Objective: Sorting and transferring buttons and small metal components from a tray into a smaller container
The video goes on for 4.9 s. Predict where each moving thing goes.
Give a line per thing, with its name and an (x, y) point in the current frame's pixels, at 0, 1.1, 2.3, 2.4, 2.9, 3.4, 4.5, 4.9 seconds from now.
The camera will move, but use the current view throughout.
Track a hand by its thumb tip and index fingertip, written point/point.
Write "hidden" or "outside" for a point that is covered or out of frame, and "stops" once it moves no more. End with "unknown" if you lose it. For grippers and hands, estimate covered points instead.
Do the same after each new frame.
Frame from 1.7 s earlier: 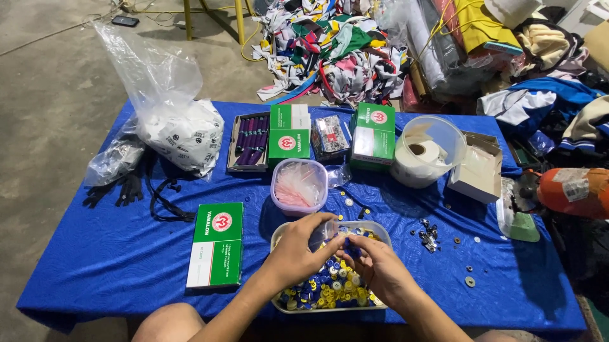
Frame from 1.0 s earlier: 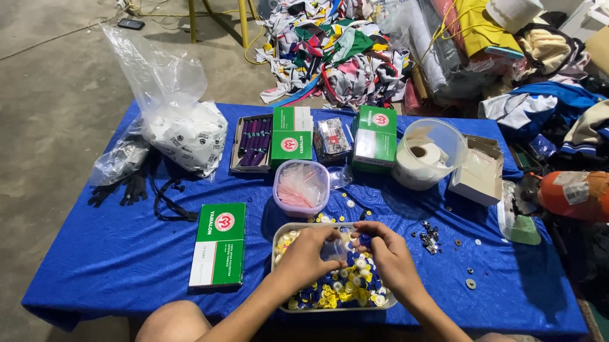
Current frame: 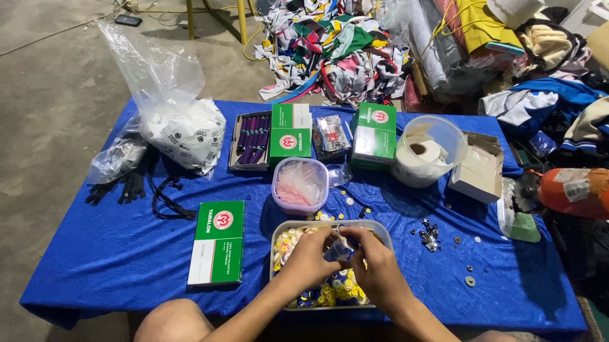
small clear zip bag: (338, 248) (321, 231) (322, 242) (322, 241) (321, 240) (321, 239) (326, 240) (324, 248)
left hand: (347, 265)/(343, 244) (330, 226)/(323, 231) (330, 250)/(325, 230) (329, 249)/(326, 231) (333, 247)/(333, 234) (335, 245)/(335, 236) (340, 243)/(337, 239) (329, 254)/(318, 259)
right hand: (354, 256)/(342, 232) (336, 271)/(338, 244) (336, 254)/(329, 247) (336, 252)/(330, 247) (339, 247)/(333, 248) (341, 245)/(335, 243) (345, 239)/(338, 230) (334, 275)/(337, 249)

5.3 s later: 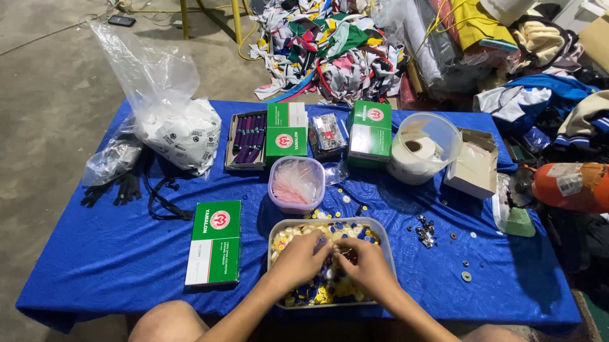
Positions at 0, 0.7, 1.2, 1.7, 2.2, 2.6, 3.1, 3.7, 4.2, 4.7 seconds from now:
small clear zip bag: (321, 243) (317, 243) (319, 238) (315, 236) (312, 242) (312, 247) (312, 250) (312, 235) stops
left hand: (331, 243)/(326, 249) (330, 249)/(328, 244) (332, 243)/(332, 238) (323, 240)/(323, 234) (316, 248)/(313, 241) (313, 255)/(310, 249) (310, 250)/(306, 249) (325, 235)/(325, 231) (327, 235)/(328, 233) (329, 238)/(330, 230)
right hand: (334, 253)/(327, 244) (334, 249)/(327, 241) (332, 246)/(327, 238) (343, 251)/(336, 241) (322, 269)/(324, 256) (318, 272)/(321, 259) (315, 265)/(309, 264) (329, 245)/(322, 236) (332, 245)/(328, 233) (333, 243)/(327, 232)

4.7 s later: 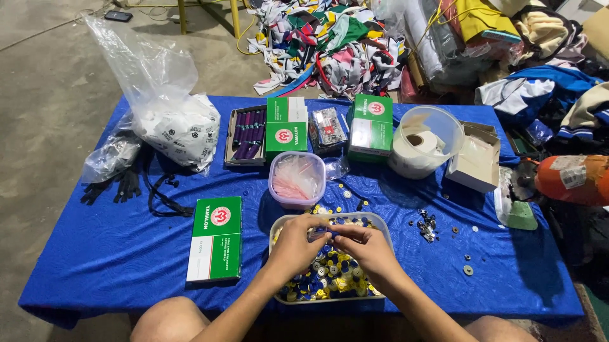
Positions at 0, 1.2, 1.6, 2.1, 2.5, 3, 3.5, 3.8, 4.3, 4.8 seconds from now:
small clear zip bag: (317, 233) (328, 238) (329, 240) (327, 236) (341, 226) (324, 220) (329, 232) (329, 231) stops
left hand: (330, 234)/(331, 226) (336, 249)/(334, 236) (339, 254)/(338, 235) (339, 251)/(334, 235) (351, 244)/(347, 224) (341, 228)/(337, 217) (342, 242)/(341, 223) (343, 240)/(343, 229) (338, 239)/(336, 223) (344, 236)/(335, 223)
right hand: (334, 238)/(328, 227) (349, 239)/(330, 227) (341, 245)/(327, 226) (334, 246)/(332, 231) (367, 219)/(365, 211) (375, 272)/(371, 259) (371, 263)/(363, 257) (347, 251)/(343, 239) (342, 242)/(337, 231) (359, 223)/(355, 212)

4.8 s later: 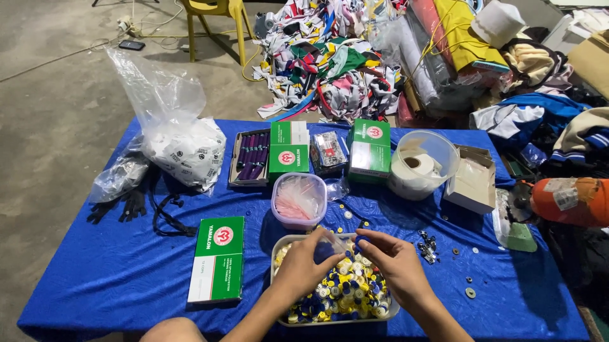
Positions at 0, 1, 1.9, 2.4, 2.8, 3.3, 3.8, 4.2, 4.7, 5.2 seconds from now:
small clear zip bag: (328, 247) (335, 252) (337, 254) (338, 248) (303, 226) stops
left hand: (345, 256)/(336, 243) (351, 261)/(346, 244) (357, 264)/(356, 246) (354, 254)/(350, 239) (310, 215)/(308, 209) (310, 215)/(312, 213) (312, 216)/(314, 214) (314, 217)/(315, 214) (315, 218)/(317, 214) (316, 220)/(313, 219)
right hand: (359, 243)/(355, 232) (350, 256)/(347, 237) (352, 253)/(339, 238) (364, 243)/(352, 228) (329, 279)/(320, 275) (308, 305)/(293, 296) (312, 293)/(305, 292) (313, 295)/(302, 288) (304, 296)/(303, 297) (304, 284)/(298, 279)

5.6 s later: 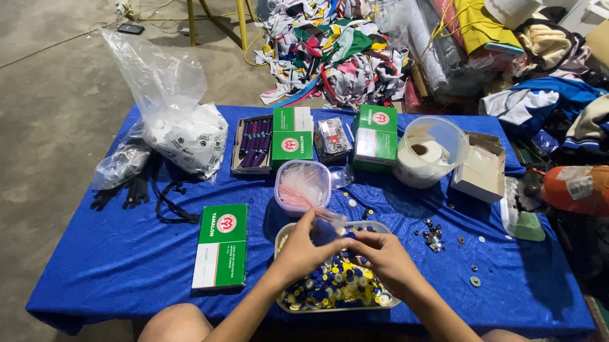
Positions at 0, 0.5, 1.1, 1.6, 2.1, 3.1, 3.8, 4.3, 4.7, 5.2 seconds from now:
small clear zip bag: (326, 228) (325, 225) (324, 224) (335, 237) (340, 248) (341, 252) (341, 252) (341, 256) (342, 257) (342, 252)
handful of blue buttons: (350, 237) (355, 241) (353, 244) (355, 251) (352, 266) hidden hidden hidden hidden hidden
left hand: (347, 241)/(333, 219) (348, 242)/(335, 217) (344, 238)/(334, 216) (351, 257)/(344, 229) (341, 266)/(347, 246) (348, 264)/(339, 245) (342, 258)/(343, 245) (337, 262)/(350, 241) (328, 263)/(355, 233) (340, 260)/(355, 228)
right hand: (343, 242)/(335, 239) (351, 238)/(345, 234) (352, 242)/(347, 233) (352, 235)/(347, 234) (348, 242)/(344, 244) (344, 241)/(333, 241) (347, 237)/(336, 238) stops

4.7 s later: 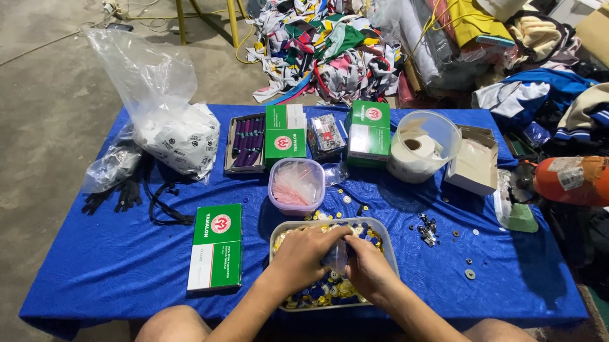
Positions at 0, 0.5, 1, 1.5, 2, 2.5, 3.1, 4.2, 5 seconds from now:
small clear zip bag: (336, 255) (336, 250) (320, 234) (335, 250) (334, 249) (332, 246) (334, 248) (337, 243) (299, 211)
left hand: (322, 261)/(348, 229) (334, 258)/(348, 225) (330, 242)/(327, 226) (351, 266)/(339, 239) (343, 263)/(337, 242) (351, 256)/(339, 242) (347, 257)/(344, 238) (354, 244)/(344, 235) (320, 206)/(318, 206)
right hand: (345, 234)/(335, 235) (343, 234)/(334, 236) (345, 237)/(335, 231) (361, 245)/(337, 227) (344, 249)/(331, 235) (342, 244)/(329, 225) (349, 249)/(326, 213) (369, 224)/(358, 212) (324, 275)/(323, 271)

